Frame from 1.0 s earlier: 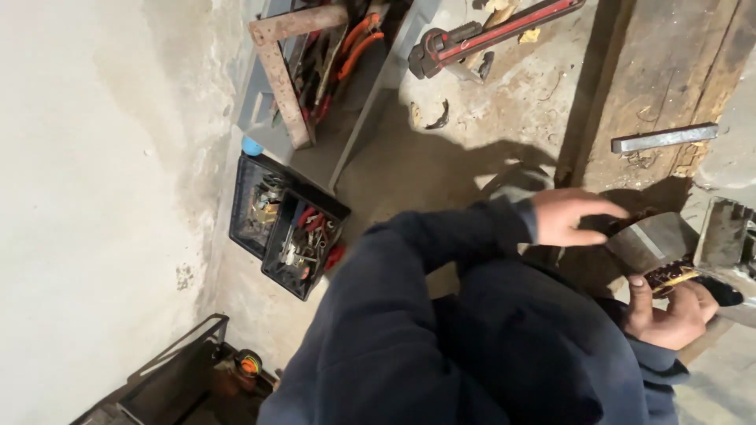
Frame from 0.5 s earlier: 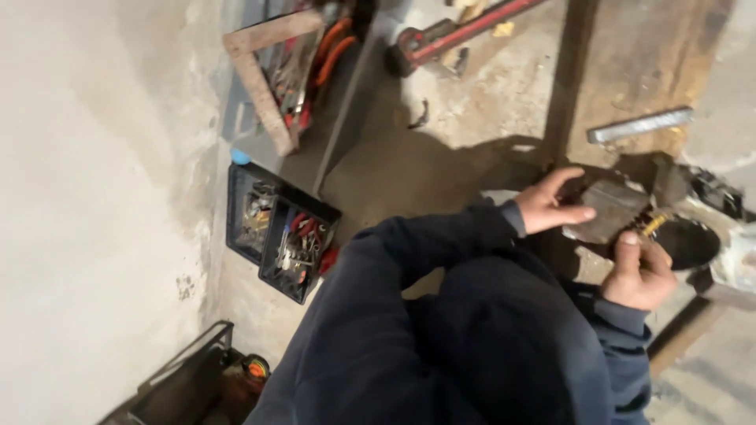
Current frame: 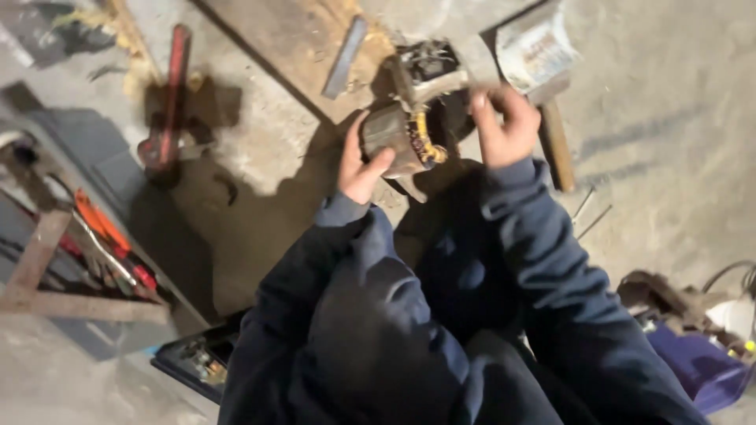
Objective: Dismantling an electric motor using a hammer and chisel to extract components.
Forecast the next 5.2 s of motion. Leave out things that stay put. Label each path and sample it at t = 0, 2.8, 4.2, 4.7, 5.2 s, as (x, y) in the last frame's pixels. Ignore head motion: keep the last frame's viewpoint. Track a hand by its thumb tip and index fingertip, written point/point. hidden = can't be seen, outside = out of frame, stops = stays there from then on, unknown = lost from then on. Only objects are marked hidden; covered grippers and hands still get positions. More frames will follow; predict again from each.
motor stator with copper windings: (399, 142) (438, 119) (375, 105) (375, 105) hidden
aluminium motor housing with terminal box: (435, 87) (467, 77) (441, 71) (441, 71) hidden
left hand: (391, 153)/(370, 112) (465, 102)/(440, 60) (491, 256)/(476, 253) outside outside
right hand: (467, 106)/(472, 94) (450, 46)/(457, 21) (560, 422)/(568, 389) outside outside

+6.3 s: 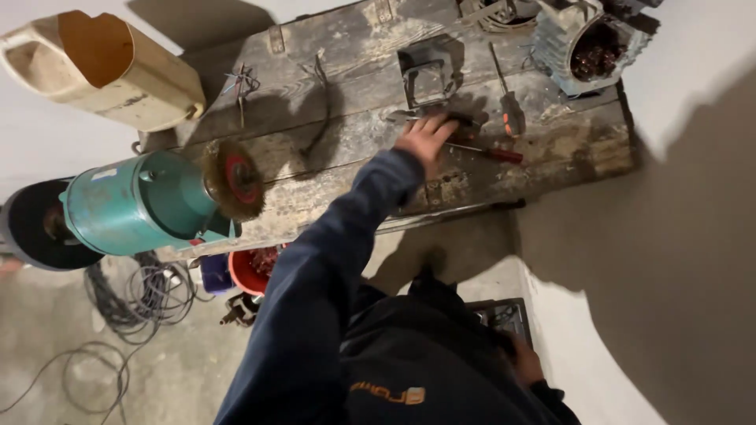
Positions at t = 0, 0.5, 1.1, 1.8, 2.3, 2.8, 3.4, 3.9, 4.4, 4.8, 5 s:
red-handled pliers: (439, 118) (413, 115) (343, 186) (352, 184) (342, 195) (321, 286) outside outside outside outside outside
black smartphone: hidden hidden (552, 232) (543, 224) (532, 233) hidden hidden hidden hidden hidden hidden
left hand: (443, 157)/(450, 127) (443, 138)/(462, 115) (327, 223)/(334, 210) (343, 207)/(333, 182) (349, 218)/(333, 199) (330, 299)/(327, 283) outside/(269, 404) outside outside outside outside
right hand: (499, 351)/(505, 329) (498, 341)/(494, 324) (544, 262)/(551, 226) (536, 247)/(542, 215) (567, 226)/(521, 216) (463, 283)/(462, 274) (399, 280)/(390, 273) (336, 277)/(340, 277) (303, 303)/(304, 299) outside outside

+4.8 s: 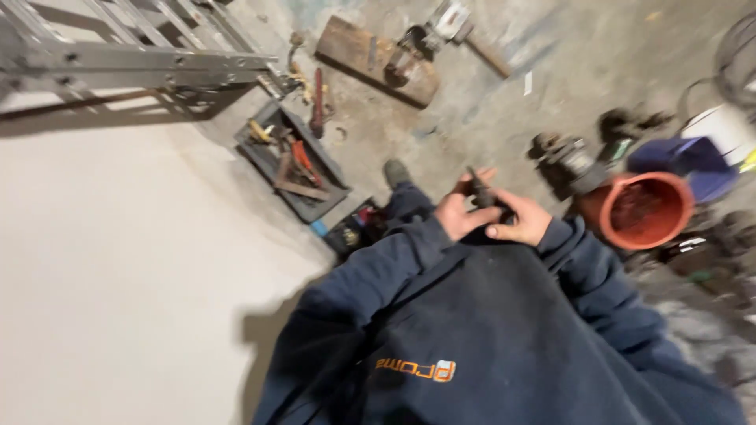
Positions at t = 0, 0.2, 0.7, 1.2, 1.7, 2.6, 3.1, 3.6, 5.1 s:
red-handled pliers: (483, 195) (452, 163) (433, 64) (433, 53) (440, 54) (421, 46) (419, 43) (413, 42) (431, 56)
left hand: (493, 213)/(489, 173) (467, 178)/(462, 144) (398, 105)/(392, 101) (419, 89)/(424, 91) (398, 66)/(406, 70) (407, 69)/(414, 72) (411, 68)/(417, 71) (412, 70)/(418, 73) (413, 63)/(397, 41)
right hand: (490, 232)/(485, 192) (445, 198)/(446, 156) (442, 73)/(442, 63) (444, 60)/(454, 58) (450, 60)/(457, 60) (429, 46)/(438, 40) (423, 46)/(433, 46) (416, 45)/(423, 43) (435, 61)/(437, 60)

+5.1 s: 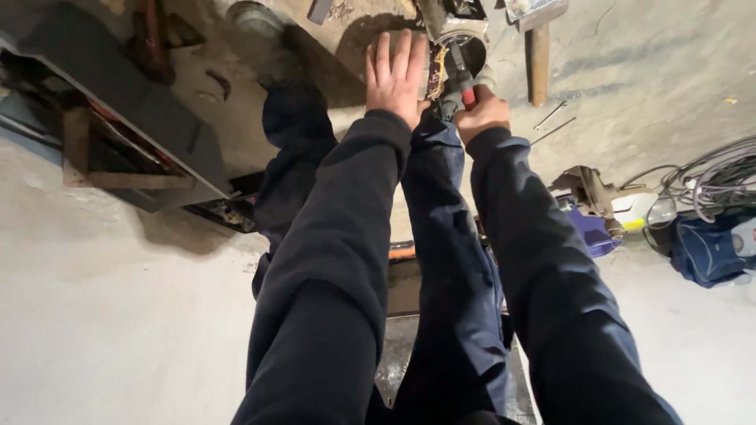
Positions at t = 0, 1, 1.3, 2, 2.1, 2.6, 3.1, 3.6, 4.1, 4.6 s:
motor stator with copper windings: (423, 71) (428, 73) (429, 73) (427, 74) (427, 73) (426, 75) (419, 77) (421, 90) (417, 80) (411, 81)
red-handled pliers: (464, 80) (479, 79) (484, 78) (475, 81) (476, 81) (474, 86) (469, 99) (453, 113) (459, 99) (469, 115)
left hand: (428, 98)/(420, 34) (424, 104)/(435, 39) (425, 102)/(436, 39) (425, 104)/(434, 42) (425, 103)/(434, 42) (424, 103)/(432, 43) (409, 93)/(432, 54) (412, 91)/(434, 57) (407, 110)/(432, 54) (407, 88)/(428, 65)
right hand: (465, 108)/(471, 100) (488, 107)/(489, 95) (493, 103)/(495, 81) (486, 103)/(495, 85) (489, 101)/(497, 86) (483, 99)/(489, 92) (477, 114)/(489, 106) (451, 138)/(460, 120) (465, 135)/(464, 111) (488, 131)/(499, 118)

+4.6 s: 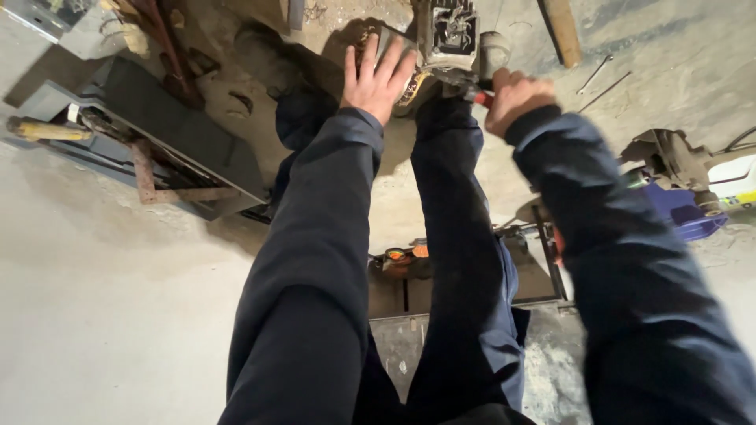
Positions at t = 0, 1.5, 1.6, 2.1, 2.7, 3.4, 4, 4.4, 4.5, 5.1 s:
motor stator with copper windings: (397, 66) (406, 72) (405, 70) (403, 68) (405, 68) (396, 70) (415, 54) (415, 53) (424, 52) (424, 100)
aluminium motor housing with terminal box: (450, 40) (450, 40) (450, 40) (450, 40) (450, 40) (450, 40) (450, 40) (450, 40) (450, 40) (537, 96)
red-handled pliers: (470, 91) (460, 81) (460, 80) (469, 73) (461, 78) (462, 124) (562, 79) (521, 87) (503, 114) (503, 114)
left hand: (396, 74)/(412, 46) (398, 79)/(414, 39) (400, 68)/(413, 38) (400, 67)/(412, 38) (402, 64)/(413, 35) (399, 86)/(415, 47) (424, 97)/(419, 33) (426, 77)/(378, 25) (433, 73)/(393, 15) outside
right hand: (494, 105)/(506, 89) (465, 123)/(460, 120) (464, 124)/(460, 118) (488, 97)/(494, 71) (469, 103)/(472, 93) (450, 157)/(436, 142) (554, 93)/(571, 99) (534, 80)/(572, 67) (549, 69)/(584, 49) (544, 105)/(564, 93)

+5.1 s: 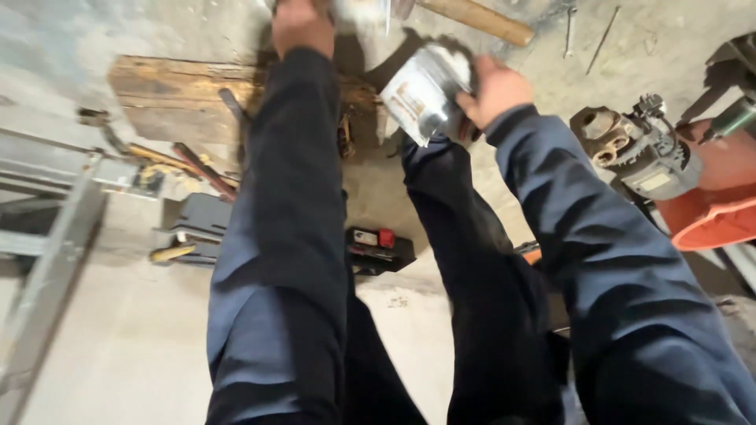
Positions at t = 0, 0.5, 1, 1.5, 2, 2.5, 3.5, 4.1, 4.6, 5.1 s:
aluminium motor housing with terminal box: (425, 92) (452, 164) (465, 334) (528, 404) (543, 405) outside outside outside outside hidden
curved broken aluminium housing piece: (358, 14) (490, 408) outside outside outside outside outside outside hidden hidden
left hand: (323, 12)/(313, 7) (431, 367)/(409, 347) outside outside outside outside outside outside outside outside/(619, 402)
right hand: (458, 91)/(476, 69) (545, 360)/(578, 319) outside outside outside outside outside outside outside outside

